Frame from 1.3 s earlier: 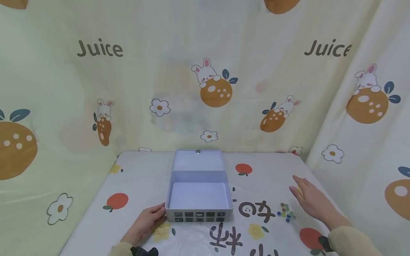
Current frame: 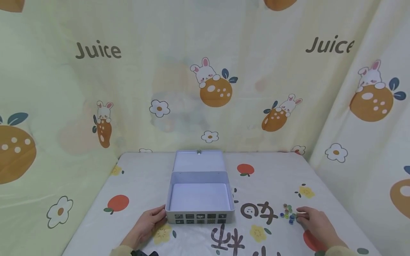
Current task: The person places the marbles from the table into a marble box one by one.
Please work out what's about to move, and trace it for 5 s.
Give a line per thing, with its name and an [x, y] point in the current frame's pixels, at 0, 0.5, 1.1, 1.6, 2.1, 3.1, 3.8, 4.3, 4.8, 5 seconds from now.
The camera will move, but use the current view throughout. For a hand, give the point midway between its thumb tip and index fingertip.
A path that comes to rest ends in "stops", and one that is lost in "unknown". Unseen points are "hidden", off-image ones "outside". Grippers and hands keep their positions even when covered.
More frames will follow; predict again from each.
clear blue-gray marble: [297, 217] [315, 226] [265, 193] [219, 180] [209, 174] [201, 192] stops
green glass marble: [294, 215] [294, 215] [294, 215] [294, 215] [294, 215] [294, 215] [294, 215] [293, 214] [299, 200] [292, 192]
right hand: [300, 214] [317, 222] [270, 191] [225, 178] [216, 171] [290, 190] [297, 210] [295, 211] [300, 197] [295, 188]

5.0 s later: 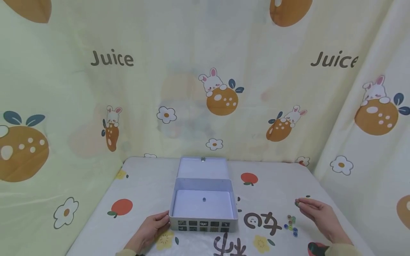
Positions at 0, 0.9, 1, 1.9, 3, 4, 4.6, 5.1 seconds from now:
green glass marble: [297, 203] [203, 176] [203, 176] [204, 215] hidden hidden hidden hidden
blue glass marble: [295, 230] [295, 230] [295, 230] [295, 230] [295, 230] [296, 227] [281, 207] [262, 182]
right hand: [299, 199] [209, 173] [209, 173] [234, 174] [300, 221] [300, 223] unknown

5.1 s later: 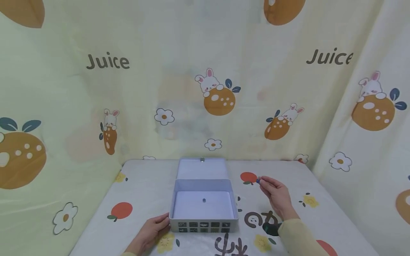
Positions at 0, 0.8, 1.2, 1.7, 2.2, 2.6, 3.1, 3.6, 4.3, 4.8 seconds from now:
blue glass marble: [258, 181] [222, 207] stops
blue glass marble: [296, 232] [296, 232] [296, 232] [296, 232] [296, 232] [296, 231] [291, 221] [258, 193] [212, 183] [200, 215]
right hand: [266, 176] [233, 170] [248, 174] [294, 200] [299, 223] [297, 227] [295, 217] [262, 190] [219, 180] [215, 179]

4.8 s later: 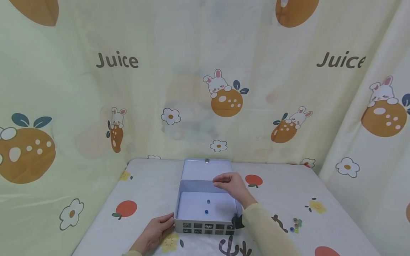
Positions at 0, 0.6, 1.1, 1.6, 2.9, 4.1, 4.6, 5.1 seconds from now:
dark blue marble: [292, 230] [292, 230] [292, 230] [292, 230] [294, 215] [221, 182] [207, 215] [207, 215]
right hand: [220, 180] [249, 185] [290, 196] [295, 216] [296, 210] [229, 178] [226, 178] [239, 180]

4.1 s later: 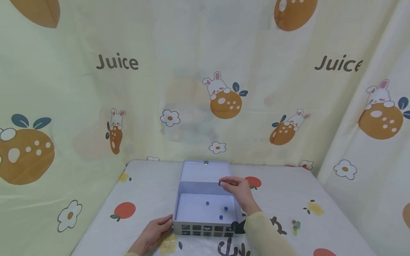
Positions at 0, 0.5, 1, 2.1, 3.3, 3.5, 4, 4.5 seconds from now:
dark blue marble: [220, 183] [207, 216] [207, 216] hidden hidden hidden hidden hidden
yellow-green marble: [295, 233] [295, 233] [295, 233] [296, 229] [293, 222] [290, 217] [254, 201] [221, 189]
right hand: [228, 179] [225, 180] [238, 182] [297, 224] [297, 219] [292, 212] [260, 197] [228, 185]

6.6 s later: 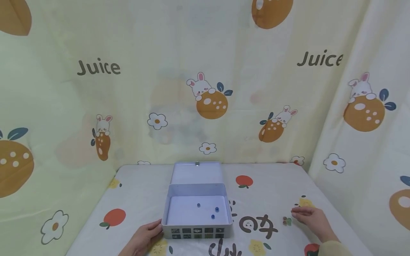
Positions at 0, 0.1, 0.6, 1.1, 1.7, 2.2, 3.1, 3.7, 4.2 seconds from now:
green glass marble: [289, 220] [289, 220] [289, 220] [289, 219] [290, 217] [280, 200] [204, 189] [195, 221] hidden
right hand: [295, 209] [295, 211] [292, 214] [292, 214] [292, 211] [282, 194] [210, 184] [224, 184] [270, 193]

